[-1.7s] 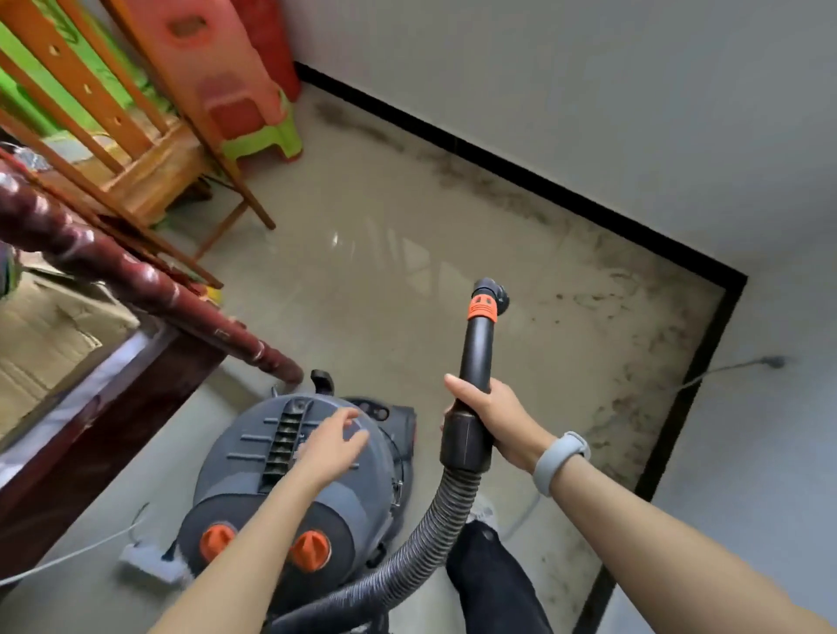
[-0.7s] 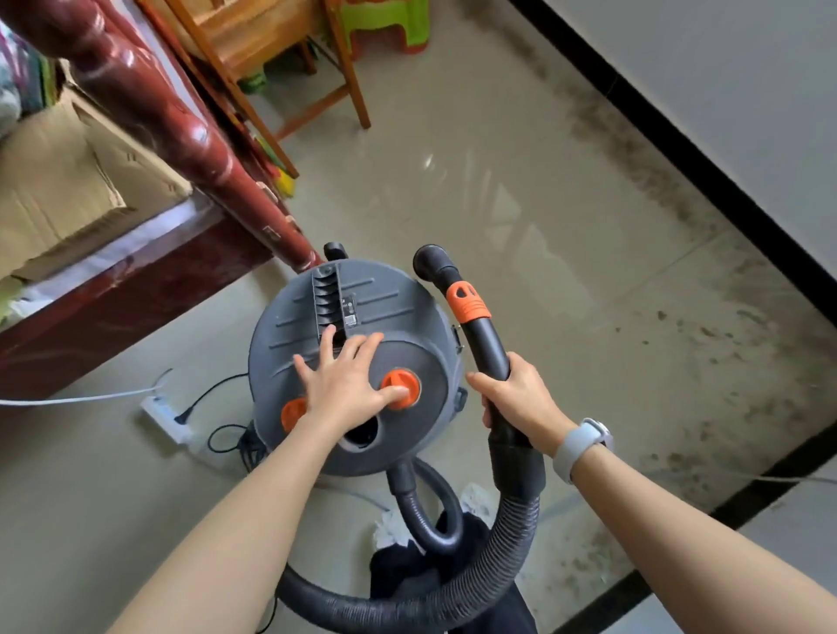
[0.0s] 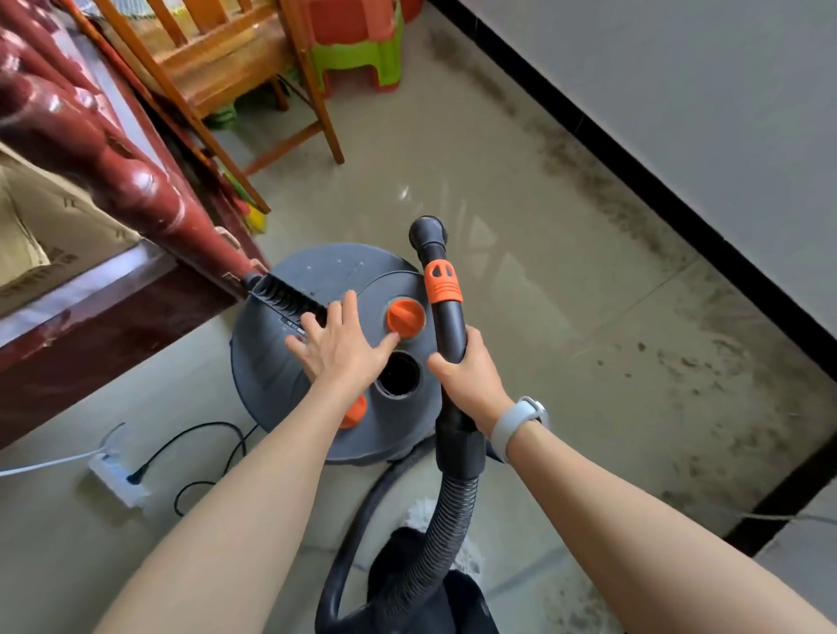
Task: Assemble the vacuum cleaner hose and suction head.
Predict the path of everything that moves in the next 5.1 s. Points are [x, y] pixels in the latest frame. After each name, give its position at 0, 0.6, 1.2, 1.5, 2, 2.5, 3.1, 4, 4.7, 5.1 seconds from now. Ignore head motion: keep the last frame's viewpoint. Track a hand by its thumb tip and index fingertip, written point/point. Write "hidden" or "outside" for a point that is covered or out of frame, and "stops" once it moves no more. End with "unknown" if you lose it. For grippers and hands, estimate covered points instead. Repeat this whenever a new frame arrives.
gray vacuum cleaner canister: [340, 353] [338, 348] [340, 354] [343, 349] [343, 342] [352, 340] [352, 341] [351, 351] stops
black vacuum hose with handle and suction head: [454, 366] [425, 343] [428, 321] [455, 301] [507, 298] [544, 297] [540, 296] [533, 316] [533, 320] [587, 295]
left hand: [397, 322]/[347, 286] [359, 321]/[336, 312] [355, 321]/[326, 312] [356, 316]/[324, 297] [401, 287]/[388, 312] [386, 288]/[381, 313] [388, 288]/[382, 311] [378, 386]/[382, 414] [366, 401]/[365, 421] [476, 339]/[462, 353]
right hand: [433, 355]/[444, 335] [406, 339]/[421, 305] [408, 324]/[413, 306] [414, 264]/[425, 272] [457, 260]/[466, 258] [483, 265]/[495, 262] [478, 265]/[489, 262] [463, 284]/[482, 279] [460, 284]/[475, 282] [531, 246]/[545, 249]

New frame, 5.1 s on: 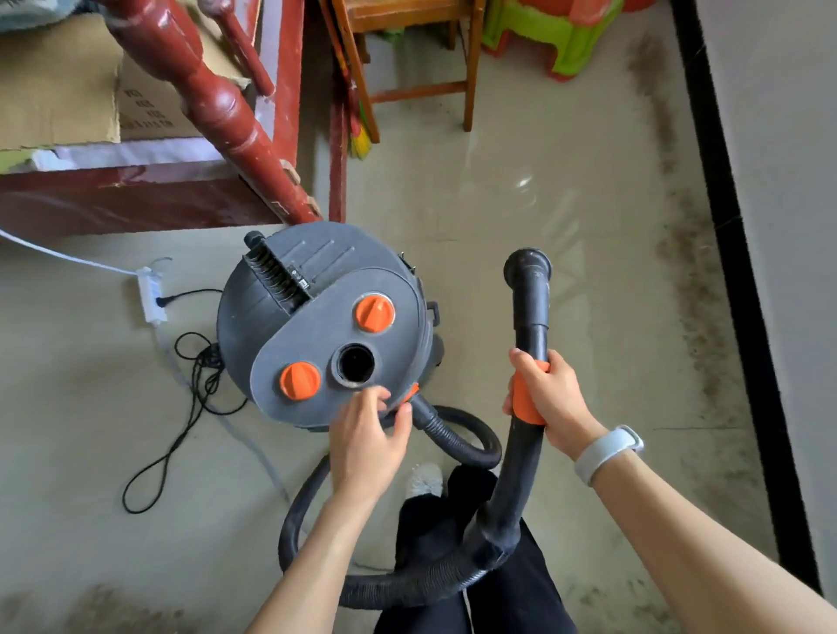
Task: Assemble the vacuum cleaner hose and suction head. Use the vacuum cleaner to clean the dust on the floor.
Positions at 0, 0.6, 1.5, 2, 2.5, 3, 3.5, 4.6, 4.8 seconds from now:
black vacuum hose with handle and suction head: [526, 431] [797, 301] outside outside outside [622, 44] [622, 47] [643, 50] [641, 62]
left hand: [406, 401]/[392, 402] [797, 328]/[783, 342] outside outside outside [627, 49]/[617, 48] [629, 49]/[620, 52] [651, 48]/[645, 50] [647, 62]/[642, 62]
right hand: [512, 353]/[523, 364] outside outside outside outside [636, 15]/[631, 21] [631, 17]/[627, 25] [660, 24]/[654, 31] [660, 39]/[655, 46]

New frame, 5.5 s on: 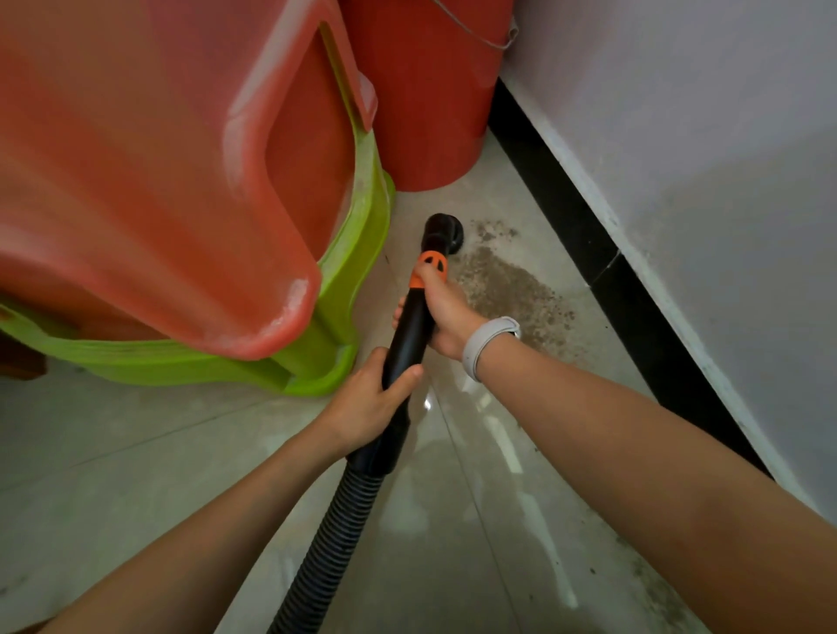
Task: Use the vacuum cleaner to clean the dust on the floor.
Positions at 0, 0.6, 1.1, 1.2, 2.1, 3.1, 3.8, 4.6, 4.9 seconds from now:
black vacuum hose with handle and suction head: [405, 350] [451, 325] [440, 349] [428, 357] [386, 439] [346, 488] [400, 365] [446, 368] [462, 373]
left hand: [421, 362]/[406, 366] [468, 328]/[454, 334] [456, 357]/[438, 363] [444, 366]/[426, 370] [398, 445]/[385, 466] [353, 489]/[339, 517] [414, 347]/[405, 381] [459, 358]/[448, 385] [476, 364]/[463, 393]
right hand: [409, 269]/[407, 288] [462, 241]/[456, 263] [443, 263]/[440, 285] [430, 269]/[426, 292] [391, 330]/[391, 352] [374, 387]/[372, 408] [422, 283]/[420, 302] [482, 297]/[473, 314] [504, 305]/[492, 320]

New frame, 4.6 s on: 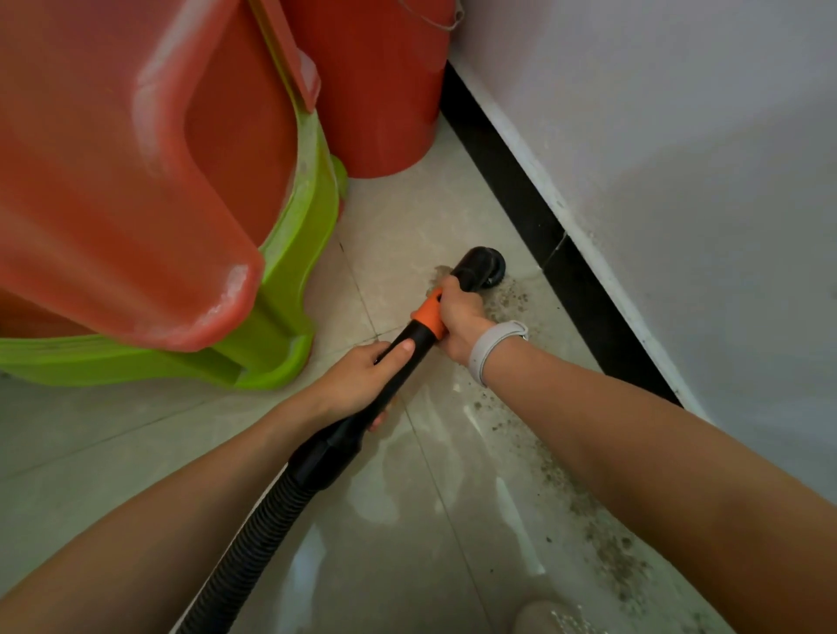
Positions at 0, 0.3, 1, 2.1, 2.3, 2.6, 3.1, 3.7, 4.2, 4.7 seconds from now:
black vacuum hose with handle and suction head: [403, 353] [419, 357] [452, 352] [423, 345] [376, 362] [346, 393] [293, 472] [339, 465] [343, 450] [302, 520]
left hand: [413, 340]/[404, 369] [430, 346]/[419, 375] [467, 339]/[455, 372] [446, 331]/[431, 364] [392, 349]/[380, 384] [358, 386]/[342, 423] [299, 469]/[285, 503] [347, 464]/[331, 496] [350, 449]/[337, 484] [316, 520]/[300, 550]
right hand: [437, 280]/[430, 298] [458, 288]/[449, 303] [486, 281]/[477, 303] [453, 266]/[445, 283] [405, 280]/[403, 299] [377, 308]/[371, 331] [332, 368]/[326, 390] [383, 370]/[373, 390] [372, 353]/[364, 373] [340, 405]/[328, 426]

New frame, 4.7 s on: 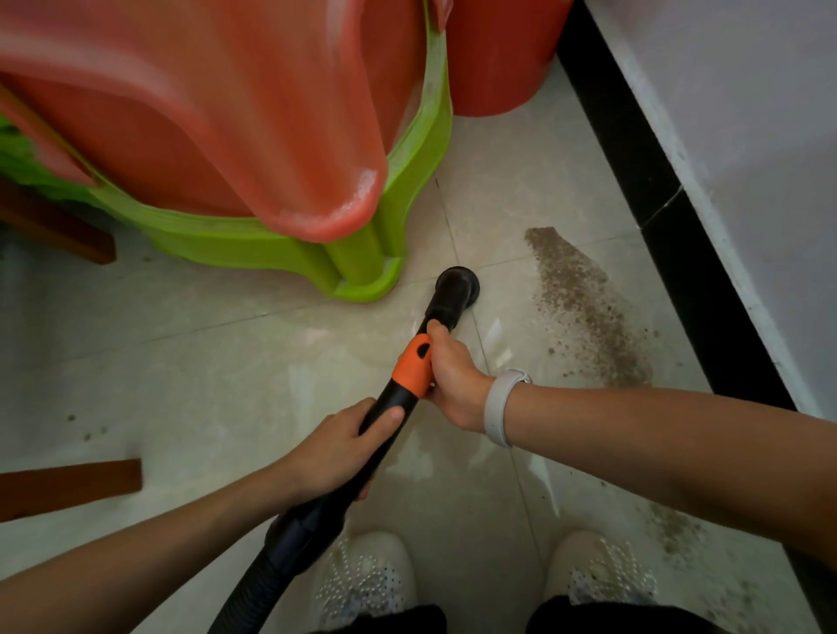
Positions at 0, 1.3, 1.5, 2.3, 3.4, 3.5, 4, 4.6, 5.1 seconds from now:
black vacuum hose with handle and suction head: [386, 412] [411, 383] [408, 380] [364, 373] [406, 460] [410, 450] [399, 369] [431, 320] [448, 319]
left hand: [404, 408]/[385, 433] [432, 375]/[412, 398] [428, 371]/[408, 395] [378, 355]/[359, 386] [421, 459]/[391, 478] [416, 455]/[389, 478] [405, 355]/[392, 391] [440, 322]/[421, 347] [464, 313]/[440, 341]
right hand: [426, 323]/[412, 341] [463, 290]/[448, 312] [453, 289]/[445, 310] [413, 304]/[410, 317] [488, 400]/[481, 417] [488, 379]/[483, 396] [429, 306]/[429, 323] [464, 247]/[458, 263] [495, 246]/[487, 264]

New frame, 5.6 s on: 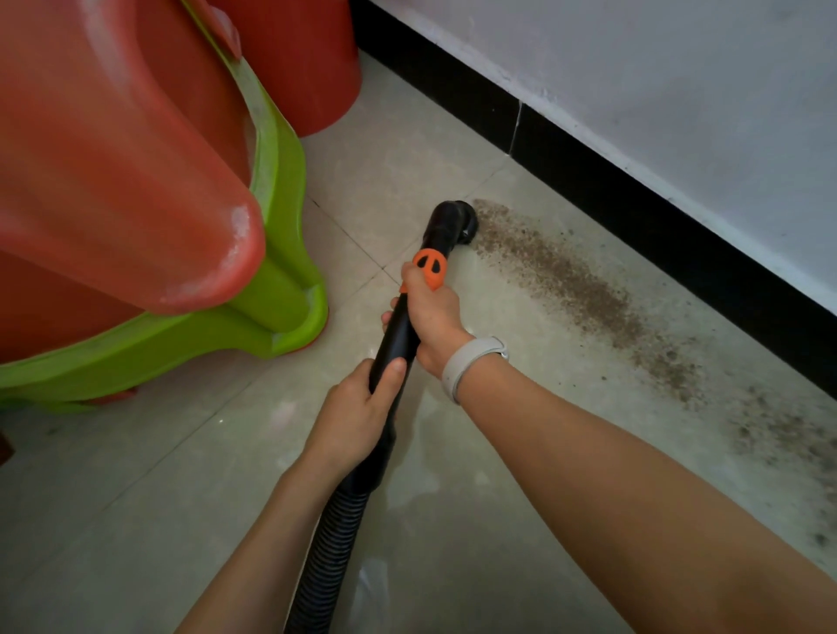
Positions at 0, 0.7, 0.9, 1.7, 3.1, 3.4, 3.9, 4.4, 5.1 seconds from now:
black vacuum hose with handle and suction head: [392, 356] [413, 408] [425, 420] [421, 403] [414, 339] [438, 357] [469, 383] [497, 402] [426, 315]
left hand: [396, 355]/[390, 389] [414, 413]/[406, 446] [428, 425]/[419, 455] [422, 399]/[419, 433] [423, 333]/[417, 372] [445, 357]/[435, 392] [477, 382]/[463, 420] [505, 406]/[487, 440] [433, 299]/[431, 344]
right hand: [401, 266]/[399, 287] [430, 318]/[426, 338] [450, 327]/[445, 350] [444, 300]/[436, 321] [432, 251]/[429, 273] [460, 270]/[456, 291] [501, 294]/[494, 317] [537, 316]/[529, 338] [431, 226]/[434, 248]

